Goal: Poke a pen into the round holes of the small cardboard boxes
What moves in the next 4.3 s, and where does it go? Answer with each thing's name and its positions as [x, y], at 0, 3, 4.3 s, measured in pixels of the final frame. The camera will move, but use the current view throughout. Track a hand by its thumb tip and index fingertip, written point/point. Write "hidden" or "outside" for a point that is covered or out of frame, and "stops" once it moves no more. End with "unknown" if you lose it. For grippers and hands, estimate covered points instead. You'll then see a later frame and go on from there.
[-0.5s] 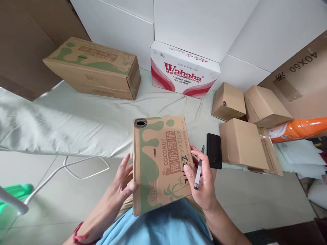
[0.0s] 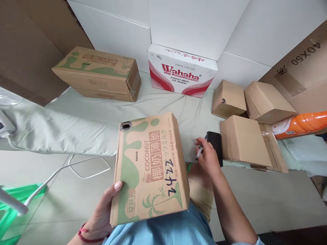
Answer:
green-patterned coconut cardboard box marked 2422: [151, 169] [233, 84] [233, 84]
green-patterned coconut cardboard box: [100, 73] [116, 83] [127, 95]
black and clear pen: [199, 152] [177, 139] [177, 139]
left hand: [124, 180]/[140, 170] [100, 85]/[91, 80] unknown
right hand: [198, 149]/[195, 140] [193, 172]/[192, 174] [159, 99]/[157, 100]

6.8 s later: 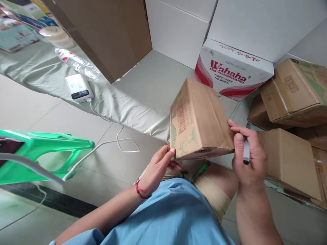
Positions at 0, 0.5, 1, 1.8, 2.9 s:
green-patterned coconut cardboard box: [200, 121] [211, 130] [225, 131] [231, 113] [222, 139]
black and clear pen: [247, 144] [271, 165] [268, 163] [269, 153] [279, 186]
left hand: [178, 147]/[176, 157] [161, 138]/[165, 152] [186, 144]/[185, 134] unknown
right hand: [235, 136]/[229, 129] [259, 154]/[252, 142] [255, 148]/[253, 144] [260, 140]/[258, 133] [266, 159]/[254, 154]

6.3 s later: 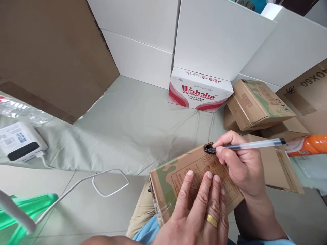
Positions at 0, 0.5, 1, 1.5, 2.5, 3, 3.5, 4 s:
black and clear pen: [249, 145] [249, 141] [259, 147] [246, 148] [245, 143] [253, 145] [258, 147] [247, 150]
right hand: [218, 145]/[216, 151] [222, 145]/[220, 153] [227, 142]/[223, 147] [215, 144]/[213, 150] [218, 140]/[216, 145] [226, 140]/[222, 144] [229, 144]/[225, 148] [235, 145]/[232, 142]

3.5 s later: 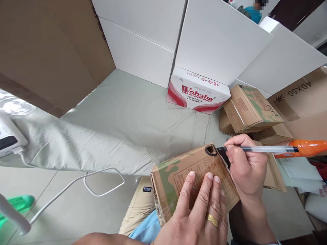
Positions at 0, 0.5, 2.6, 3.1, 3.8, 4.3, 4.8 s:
green-patterned coconut cardboard box: [194, 184] [191, 179] [250, 181] [244, 180] [244, 200] [241, 199] [234, 197]
black and clear pen: [258, 149] [242, 152] [211, 136] stops
black smartphone: [224, 157] [224, 157] hidden hidden [244, 167] [240, 167] [253, 163]
left hand: [221, 215]/[223, 192] [218, 216]/[220, 192] [272, 230]/[258, 195] [259, 237]/[245, 194] [252, 230]/[238, 195] [248, 228]/[235, 193] [246, 225]/[235, 194]

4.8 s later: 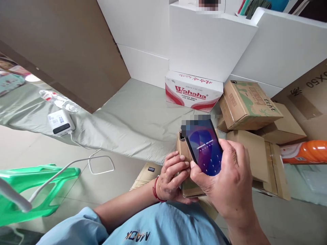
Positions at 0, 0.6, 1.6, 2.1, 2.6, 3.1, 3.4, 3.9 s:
green-patterned coconut cardboard box: [192, 178] [196, 181] [186, 173] [183, 170] [177, 171] [155, 164] [164, 153] [155, 144]
black smartphone: [203, 147] [193, 149] [210, 163] stops
left hand: [196, 203]/[191, 176] [197, 204]/[191, 176] [150, 162]/[149, 151] [150, 156]/[154, 156] [136, 170]/[155, 147] [118, 157]/[138, 139] [136, 172]/[141, 144] [140, 164]/[135, 142]
right hand: [196, 159]/[214, 141] [191, 162]/[204, 140] unknown

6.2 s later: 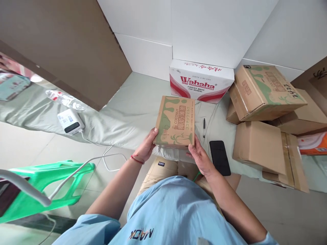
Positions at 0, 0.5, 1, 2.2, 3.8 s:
green-patterned coconut cardboard box marked 2422: [266, 93] [266, 93] [266, 93] [263, 101] [186, 167]
green-patterned coconut cardboard box: [175, 122] [133, 105] [121, 87] stops
left hand: [156, 128]/[163, 130] [115, 114]/[121, 114] [127, 109]/[120, 107] unknown
right hand: [191, 144]/[191, 132] [178, 157]/[174, 151] [247, 153]/[242, 150] [293, 111]/[283, 118] [211, 194]/[202, 175]

